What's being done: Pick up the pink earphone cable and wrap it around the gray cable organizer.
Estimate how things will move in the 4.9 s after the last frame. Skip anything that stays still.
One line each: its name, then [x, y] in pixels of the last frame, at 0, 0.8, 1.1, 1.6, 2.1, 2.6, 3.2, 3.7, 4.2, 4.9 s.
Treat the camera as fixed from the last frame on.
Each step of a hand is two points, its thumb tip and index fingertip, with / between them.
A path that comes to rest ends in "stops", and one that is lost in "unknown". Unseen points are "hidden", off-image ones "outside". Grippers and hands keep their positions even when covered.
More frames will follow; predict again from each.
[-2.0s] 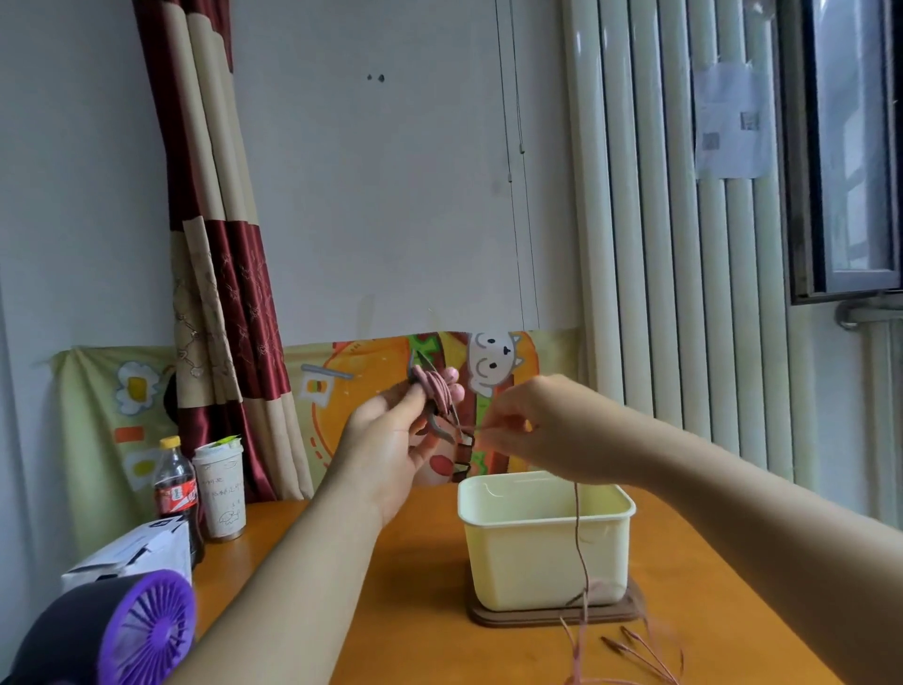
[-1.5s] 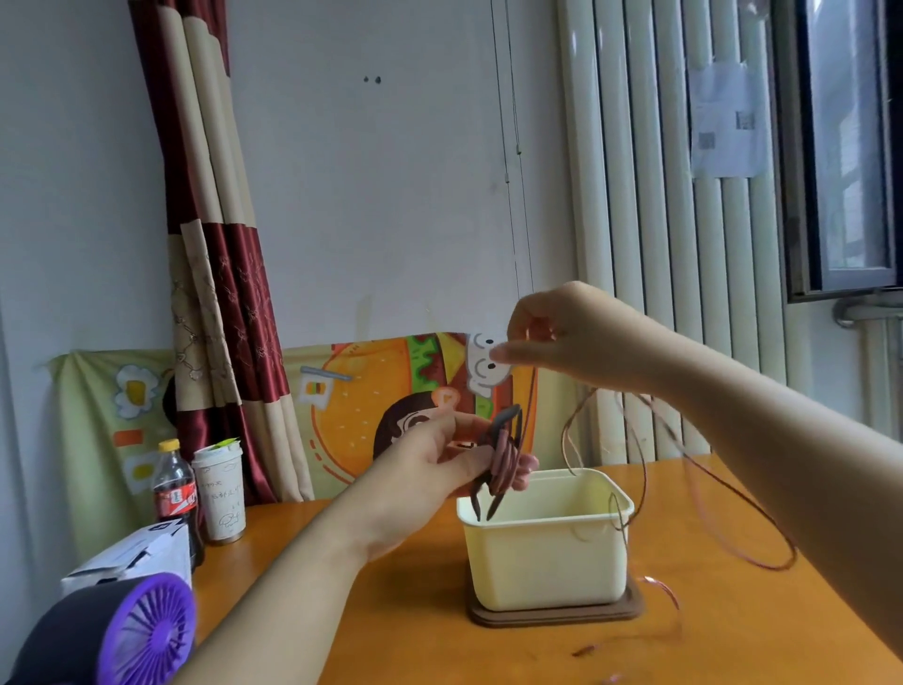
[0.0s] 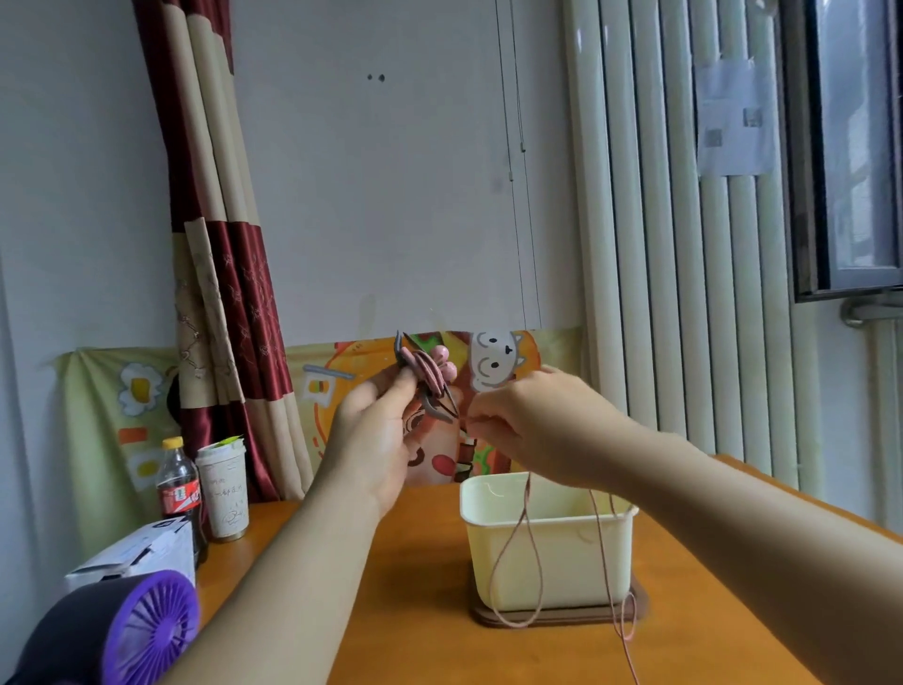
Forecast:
gray cable organizer: [423, 379] [473, 451] [484, 454] [491, 464] [492, 475] [491, 466] [318, 395] [333, 432] [292, 413] [407, 375]
pink earphone cable: [436, 381] [485, 451] [494, 453] [501, 463] [500, 475] [498, 466] [452, 433] [482, 444] [482, 509] [442, 513]
left hand: [414, 361]/[440, 354] [471, 432]/[481, 419] [481, 442]/[498, 430] [495, 445]/[514, 438] [488, 461]/[506, 446] [487, 452]/[510, 433] [314, 386]/[331, 370] [331, 420]/[344, 406] [282, 403]/[297, 386] [398, 365]/[421, 349]
right hand: [462, 410]/[474, 427] [493, 382]/[492, 383] [501, 364]/[502, 376] [503, 365]/[509, 386] [524, 384]/[520, 403] [495, 432]/[491, 437] [534, 468]/[526, 483] [618, 434]/[604, 431] [632, 555]/[651, 563] [412, 471]/[395, 433]

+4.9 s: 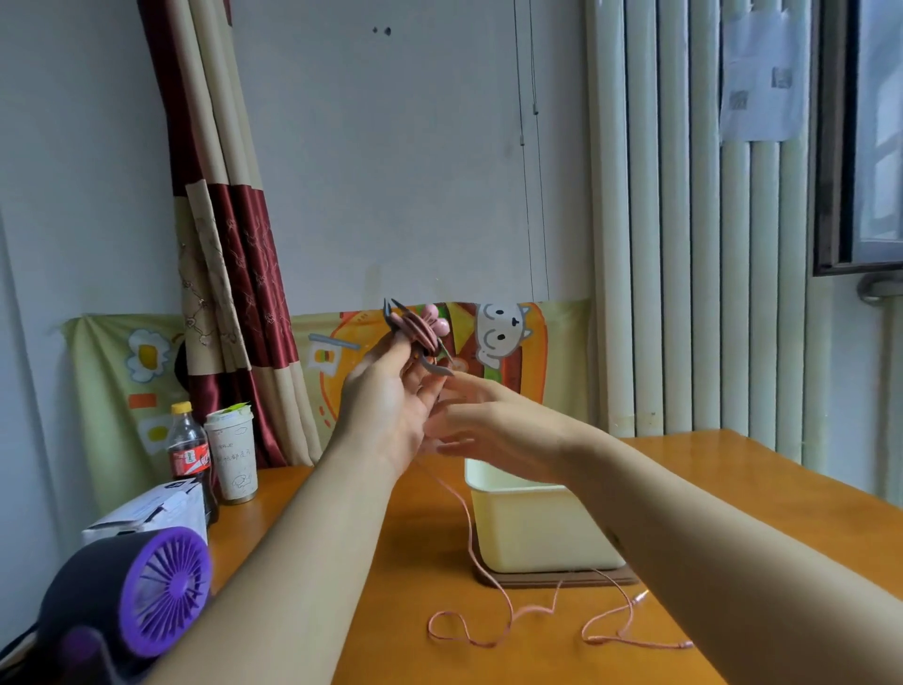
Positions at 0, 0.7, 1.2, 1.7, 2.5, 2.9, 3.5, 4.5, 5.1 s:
gray cable organizer: [415, 336] [369, 294] [381, 286] [385, 288] [421, 334] [440, 361] [509, 403] [454, 393] [517, 426]
pink earphone cable: [449, 473] [480, 327] [483, 329] [507, 357] [443, 348] [450, 360] [519, 399] [462, 389] [525, 423]
left hand: [406, 326]/[429, 310] [363, 283]/[382, 268] [374, 277]/[393, 263] [376, 279]/[394, 265] [413, 317]/[436, 308] [430, 337]/[452, 332] [502, 392]/[512, 372] [448, 373]/[454, 365] [513, 408]/[529, 399]
right hand: [420, 431]/[403, 394] [511, 334]/[516, 372] [547, 357]/[531, 363] [540, 364]/[545, 381] [461, 366]/[452, 380] [471, 388]/[471, 405] [502, 333]/[524, 348] [465, 382]/[470, 397] [504, 330]/[524, 365]

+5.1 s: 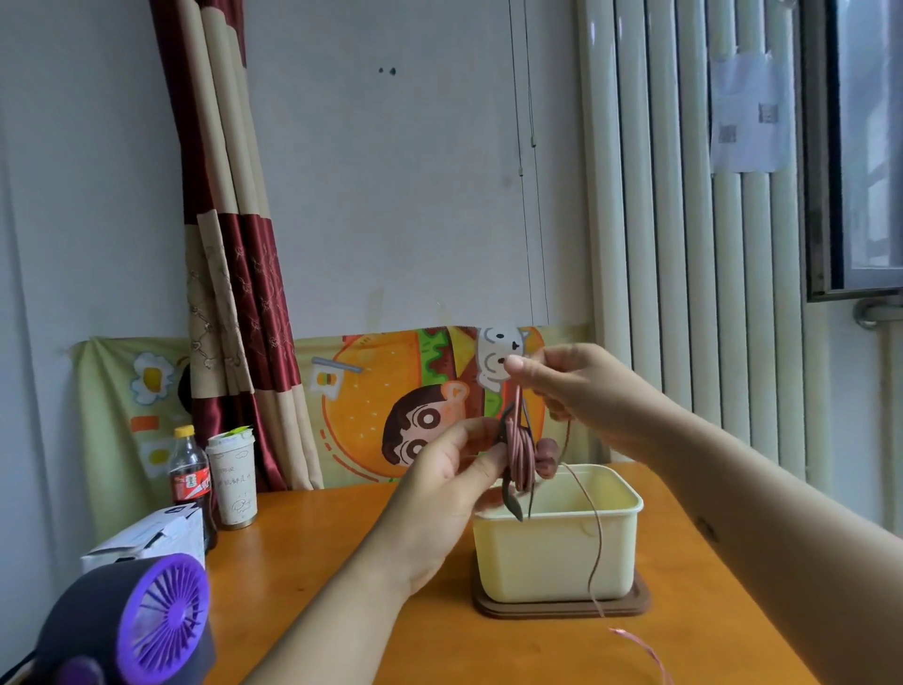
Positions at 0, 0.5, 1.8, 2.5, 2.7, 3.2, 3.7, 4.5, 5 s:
gray cable organizer: [515, 456] [509, 439] [507, 478] [348, 384] [325, 393] [414, 391] [426, 406] [500, 467] [497, 446]
pink earphone cable: [522, 453] [517, 438] [514, 480] [454, 413] [453, 434] [429, 401] [436, 408] [507, 467] [504, 445]
left hand: [510, 439]/[526, 430] [500, 425]/[523, 410] [500, 465]/[514, 449] [346, 379]/[358, 358] [326, 389]/[338, 375] [406, 384]/[422, 365] [417, 395]/[429, 384] [492, 456]/[509, 437] [486, 434]/[507, 411]
right hand: [502, 364]/[521, 397] [501, 395]/[494, 430] [533, 383]/[511, 392] [529, 435]/[535, 465] [585, 452]/[589, 470] [450, 460]/[445, 421] [450, 427]/[444, 436] [503, 396]/[534, 416] [492, 401]/[499, 450]

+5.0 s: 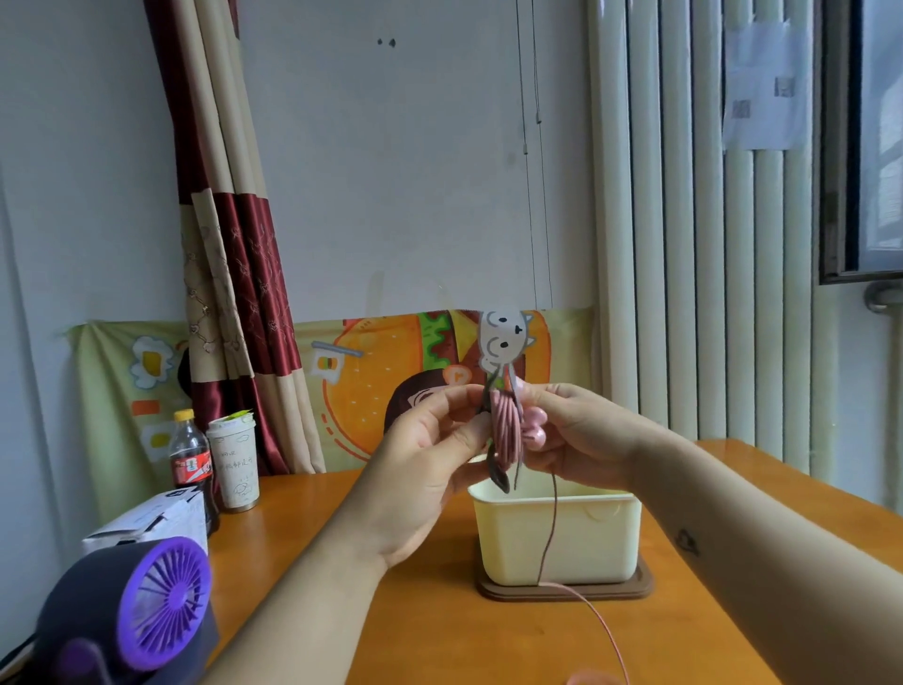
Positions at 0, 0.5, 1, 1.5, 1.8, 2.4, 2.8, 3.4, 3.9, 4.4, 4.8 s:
gray cable organizer: [502, 429] [418, 405] [456, 440] [500, 440] [447, 389] [467, 431] [495, 451] [479, 439] [430, 421] [463, 437] [472, 463]
pink earphone cable: [509, 428] [426, 400] [465, 442] [506, 441] [453, 386] [474, 436] [502, 454] [486, 438] [434, 417] [471, 441] [480, 475]
left hand: [491, 417]/[512, 394] [415, 388]/[435, 381] [448, 428]/[455, 413] [492, 423]/[510, 406] [437, 381]/[456, 360] [458, 422]/[467, 403] [491, 442]/[505, 424] [473, 426]/[496, 409] [417, 411]/[431, 397] [452, 430]/[447, 409] [465, 455]/[468, 435]
right hand: [497, 383]/[504, 433] [451, 447]/[446, 459] [476, 382]/[497, 404] [485, 379]/[502, 411] [468, 419]/[471, 458] [474, 392]/[495, 391] [477, 370]/[512, 385] [484, 405]/[501, 450] [466, 459]/[461, 468] [468, 463]/[476, 482] [481, 439]/[481, 432]

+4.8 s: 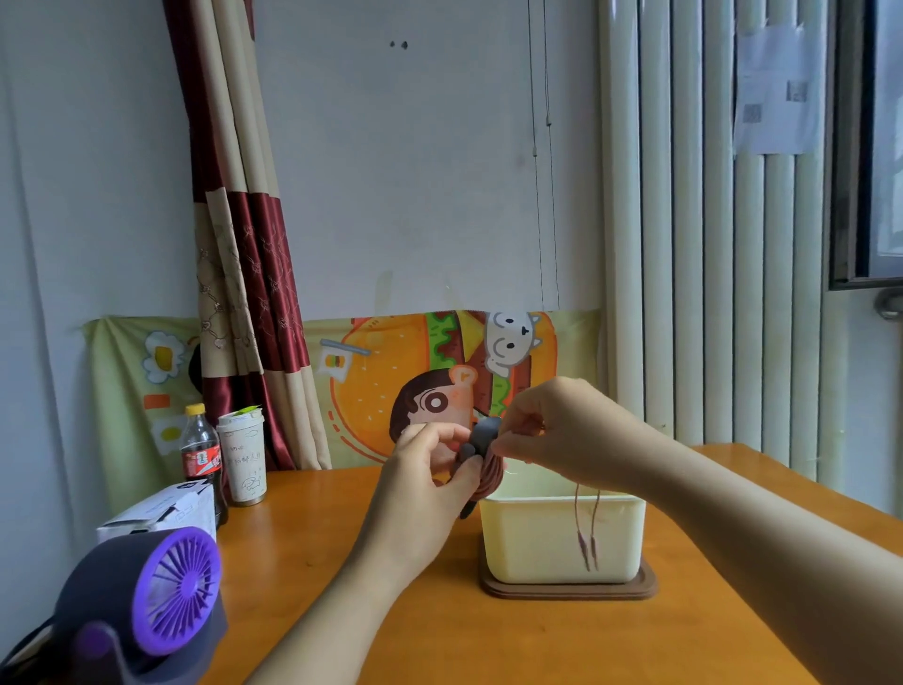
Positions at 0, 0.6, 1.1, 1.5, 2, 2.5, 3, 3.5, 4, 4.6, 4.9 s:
gray cable organizer: [480, 459] [481, 481] [469, 433] [479, 469] [492, 488] [457, 462] [476, 479] [490, 486] [479, 459] [461, 444] [452, 451]
pink earphone cable: [488, 472] [486, 484] [464, 437] [465, 467] [487, 498] [449, 462] [464, 479] [480, 488] [484, 462] [468, 460] [453, 467]
left hand: [474, 452]/[476, 432] [480, 469]/[494, 450] [442, 417]/[469, 424] [461, 421]/[501, 417] [483, 430]/[509, 435] [431, 422]/[469, 433] [452, 435]/[488, 432] [475, 432]/[507, 417] [469, 432]/[480, 397] [456, 432]/[457, 386] [423, 418]/[437, 392]
right hand: [489, 436]/[489, 430] [502, 449]/[487, 431] [511, 438]/[507, 430] [511, 475]/[514, 467] [493, 428]/[502, 449] [492, 482]/[476, 471] [517, 478]/[489, 466] [518, 472]/[509, 462] [488, 450]/[493, 475] [475, 458]/[464, 472] [471, 481]/[469, 487]

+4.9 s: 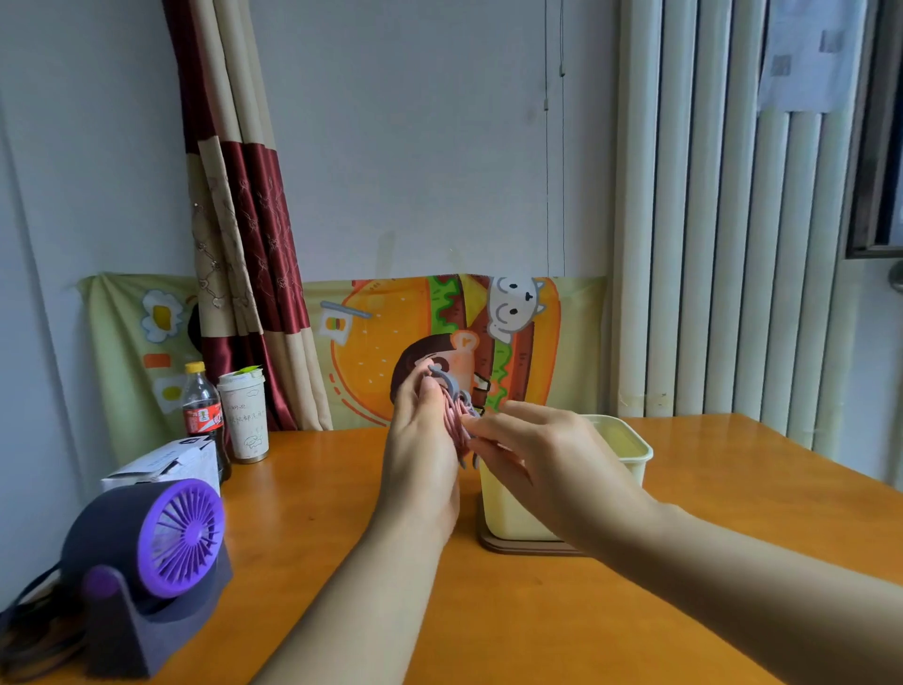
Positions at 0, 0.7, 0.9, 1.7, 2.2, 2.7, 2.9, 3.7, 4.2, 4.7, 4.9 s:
gray cable organizer: [454, 407] [480, 407] [483, 410] [479, 431] [484, 444] [487, 461] [491, 469] [487, 484] [480, 464] [463, 438] [470, 442]
pink earphone cable: [456, 421] [465, 410] [471, 414] [468, 432] [475, 444] [477, 461] [481, 466] [481, 483] [477, 465] [470, 443] [469, 440]
left hand: [425, 372]/[440, 347] [453, 360]/[490, 357] [456, 362]/[491, 351] [455, 385]/[499, 384] [462, 391]/[501, 387] [492, 420]/[528, 412] [499, 429]/[532, 412] [486, 451]/[502, 459] [487, 438]/[476, 420] [480, 418]/[449, 397] [484, 414]/[446, 395]
right hand: [473, 435]/[471, 441] [497, 400]/[504, 392] [501, 407]/[498, 393] [491, 386]/[489, 386] [489, 399]/[489, 397] [487, 411]/[479, 405] [488, 418]/[475, 410] [515, 439]/[509, 445] [475, 487]/[502, 449] [485, 449]/[494, 451] [475, 459]/[492, 439]

